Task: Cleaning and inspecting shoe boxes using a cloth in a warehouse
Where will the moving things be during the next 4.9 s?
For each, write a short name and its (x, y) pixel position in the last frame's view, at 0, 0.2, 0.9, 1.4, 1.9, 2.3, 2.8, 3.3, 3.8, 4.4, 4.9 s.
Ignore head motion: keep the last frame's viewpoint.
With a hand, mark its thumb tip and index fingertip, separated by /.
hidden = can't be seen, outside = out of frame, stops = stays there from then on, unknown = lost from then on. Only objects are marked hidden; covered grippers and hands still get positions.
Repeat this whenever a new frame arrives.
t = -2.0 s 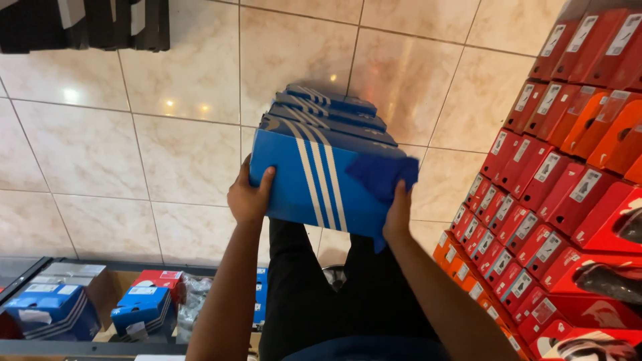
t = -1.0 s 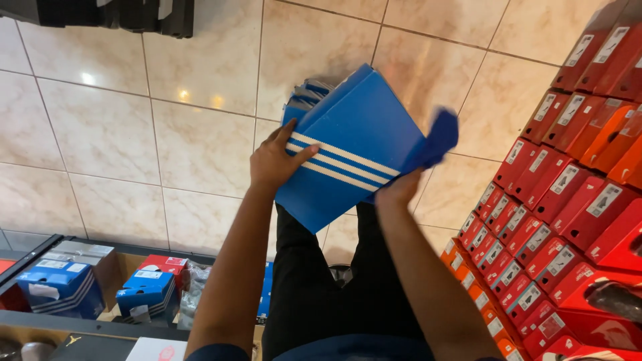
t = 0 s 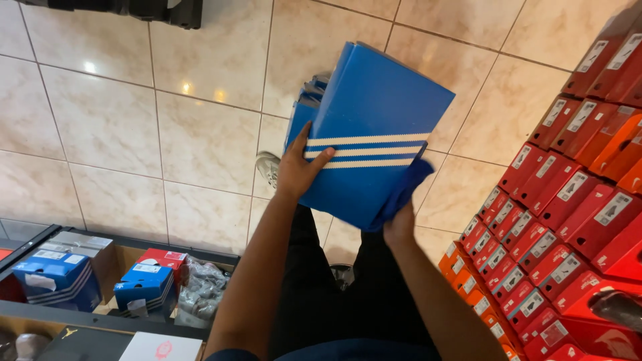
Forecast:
dark blue cloth: (403, 191) (425, 189) (293, 77) (290, 115) (295, 156) (286, 93) (447, 228) (379, 200) (507, 338) outside outside
blue Adidas shoe box: (371, 135) (373, 144) (314, 127) (300, 117) (301, 118) (303, 117) (370, 134) (350, 142) (462, 278) outside outside
left hand: (337, 148)/(311, 124) (329, 154)/(307, 129) (227, 170)/(212, 99) (208, 163)/(204, 91) (209, 161)/(203, 95) (218, 164)/(207, 95) (325, 150)/(302, 122) (321, 161)/(301, 140) outside/(390, 278) outside/(625, 199) outside
right hand: (395, 192)/(415, 169) (420, 184)/(440, 155) (264, 112)/(270, 85) (263, 191)/(248, 161) (285, 215)/(270, 206) (262, 150)/(249, 129) (428, 224)/(411, 212) (367, 188)/(360, 179) (496, 313)/(482, 311) outside outside

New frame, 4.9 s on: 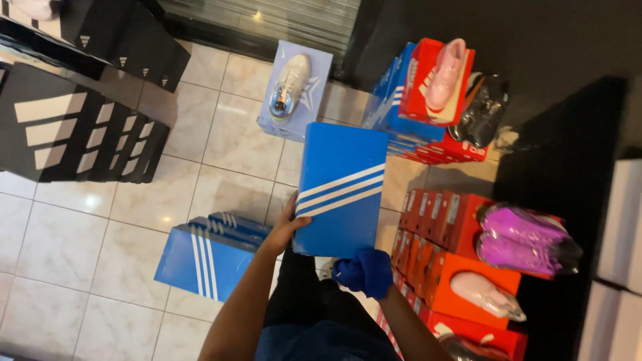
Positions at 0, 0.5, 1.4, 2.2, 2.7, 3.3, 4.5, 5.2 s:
dark blue cloth: (365, 272) (355, 173) (347, 143) (299, 187) (220, 279) (194, 254) (198, 266) (211, 295)
blue Adidas shoe box: (339, 191) (347, 121) (347, 109) (351, 113) stops
blue Adidas shoe box: (204, 263) (204, 263) (204, 263) (204, 263) (204, 263) (206, 254) (215, 246) (209, 253)
left hand: (310, 216)/(295, 191) (327, 132)/(316, 123) (334, 140)/(331, 130) (286, 195)/(279, 188) (215, 311)/(216, 306) (215, 294)/(220, 292) (231, 272)/(249, 281) (242, 265)/(248, 276)
right hand: (341, 270)/(361, 270) (348, 161)/(358, 169) (342, 136)/(344, 143) (309, 200)/(310, 193) (227, 276)/(212, 266) (215, 268)/(200, 276) (204, 282)/(197, 272) (220, 301)/(213, 304)

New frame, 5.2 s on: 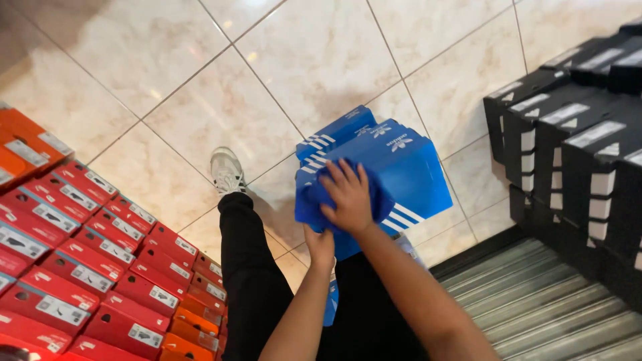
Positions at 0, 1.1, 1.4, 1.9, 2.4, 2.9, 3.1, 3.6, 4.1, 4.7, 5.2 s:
dark blue cloth: (341, 196) (425, 158) (366, 214) (364, 222) (424, 187) (382, 214) (349, 241) (284, 221) (390, 201) (360, 142) (448, 258)
blue Adidas shoe box: (381, 196) (368, 192) (366, 190) (373, 190) (358, 179) (363, 176) (364, 176) (352, 172) (387, 198) (353, 176) (396, 222)
left hand: (335, 222)/(314, 206) (324, 215)/(311, 204) (325, 217)/(307, 207) (350, 180)/(353, 159) (352, 175)/(339, 164) (359, 179)/(343, 161) (363, 179)/(346, 158) (367, 183)/(352, 156) (376, 206)/(390, 170) (352, 150)/(356, 144) (442, 253)/(467, 239)
right hand: (323, 201)/(324, 174) (429, 147)/(442, 134) (352, 221)/(371, 196) (339, 210)/(373, 198) (437, 193)/(426, 186) (392, 219)/(380, 214) (354, 236)/(360, 241) (285, 223)/(290, 231) (371, 209)/(398, 200) (391, 269)/(396, 263) (402, 327)/(392, 288)

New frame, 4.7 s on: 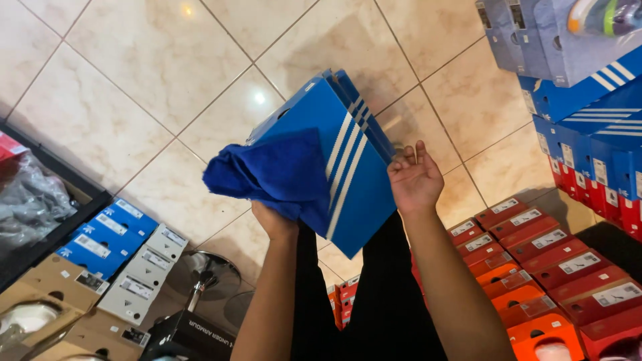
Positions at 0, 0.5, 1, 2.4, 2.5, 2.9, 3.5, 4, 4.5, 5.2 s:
dark blue cloth: (276, 178) (390, 120) (408, 96) (426, 200) (427, 175) (430, 194) (242, 247) (288, 169) (374, 229) (513, 178)
blue Adidas shoe box: (321, 165) (359, 154) (384, 135) (376, 150) (377, 144) (379, 149) (336, 163) (373, 159) (443, 171) (592, 121)
left hand: (281, 189)/(279, 180) (384, 126)/(356, 102) (438, 103)/(437, 77) (443, 215)/(445, 210) (437, 180)/(441, 175) (446, 200)/(451, 195) (248, 218)/(248, 225) (306, 141)/(301, 127) (402, 199)/(370, 183) (527, 153)/(502, 152)
right hand: (427, 154)/(422, 144) (487, 195)/(451, 163) (477, 198)/(475, 141) (477, 208)/(476, 149) (478, 207)/(477, 150) (482, 208)/(490, 149) (321, 218)/(315, 197) (363, 211)/(418, 199) (475, 173)/(477, 156) (621, 108)/(615, 104)

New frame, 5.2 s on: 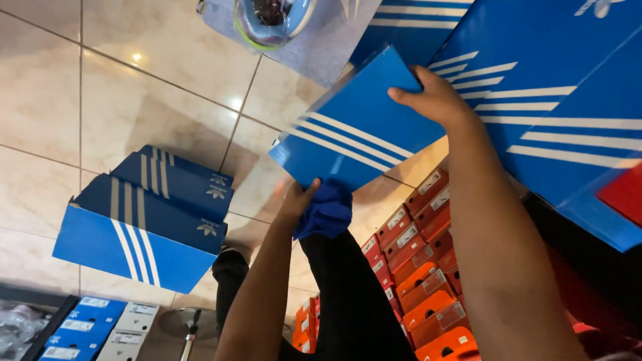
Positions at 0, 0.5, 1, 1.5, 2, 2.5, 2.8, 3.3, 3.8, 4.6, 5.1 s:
dark blue cloth: (324, 211) (319, 229) (369, 176) (381, 162) (326, 229) (218, 275) (97, 277) (68, 231) (55, 239) (70, 229) (105, 225)
blue Adidas shoe box: (359, 125) (345, 141) (387, 89) (412, 56) (391, 54) stops
blue Adidas shoe box: (138, 236) (138, 236) (138, 236) (138, 236) (138, 236) (138, 236) (142, 230) (162, 218) (154, 222) (157, 220) (168, 212)
left hand: (320, 181)/(315, 176) (313, 203)/(310, 201) (357, 154)/(352, 149) (377, 134)/(372, 121) (304, 194)/(314, 198) (155, 297)/(148, 287) (109, 280)/(104, 272) (120, 269)/(110, 267) (119, 268)/(109, 265) (107, 279)/(104, 262) (112, 278)/(113, 260)
right hand: (389, 94)/(404, 75) (364, 126)/(376, 86) (416, 60)/(434, 15) (391, 71)/(429, 27) (345, 147)/(351, 125) (211, 288)/(220, 263) (121, 298)/(100, 278) (48, 244)/(59, 226) (35, 241)/(42, 227) (97, 245)/(60, 237) (127, 247)/(99, 232)

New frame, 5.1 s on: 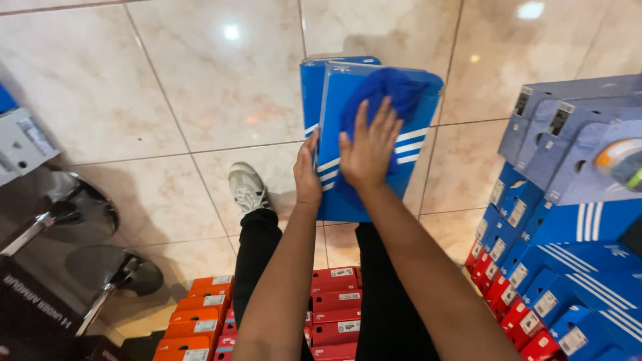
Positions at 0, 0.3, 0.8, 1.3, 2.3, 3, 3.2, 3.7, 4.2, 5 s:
dark blue cloth: (379, 112) (368, 183) (376, 186) (415, 139) (395, 216) (368, 116) (361, 91) (314, 116) (326, 148) (330, 106)
blue Adidas shoe box: (373, 143) (373, 146) (370, 139) (373, 137) (373, 140) (386, 136) (379, 132) (386, 126) (387, 124) (385, 134)
left hand: (303, 149)/(314, 132) (305, 135)/(302, 113) (332, 119)/(322, 95) (352, 116)/(320, 97) (348, 120)/(319, 100) (395, 152)/(396, 119) (380, 126)/(373, 93) (322, 125)/(326, 121) (320, 114)/(311, 104) (316, 66)/(313, 44)
right hand: (340, 138)/(362, 108) (341, 203)/(350, 178) (349, 199)/(363, 178) (418, 118)/(427, 111) (395, 200)/(404, 204) (420, 161)/(419, 140) (384, 164)/(425, 140) (381, 161)/(427, 138) (387, 163)/(430, 140) (389, 166)/(425, 143)

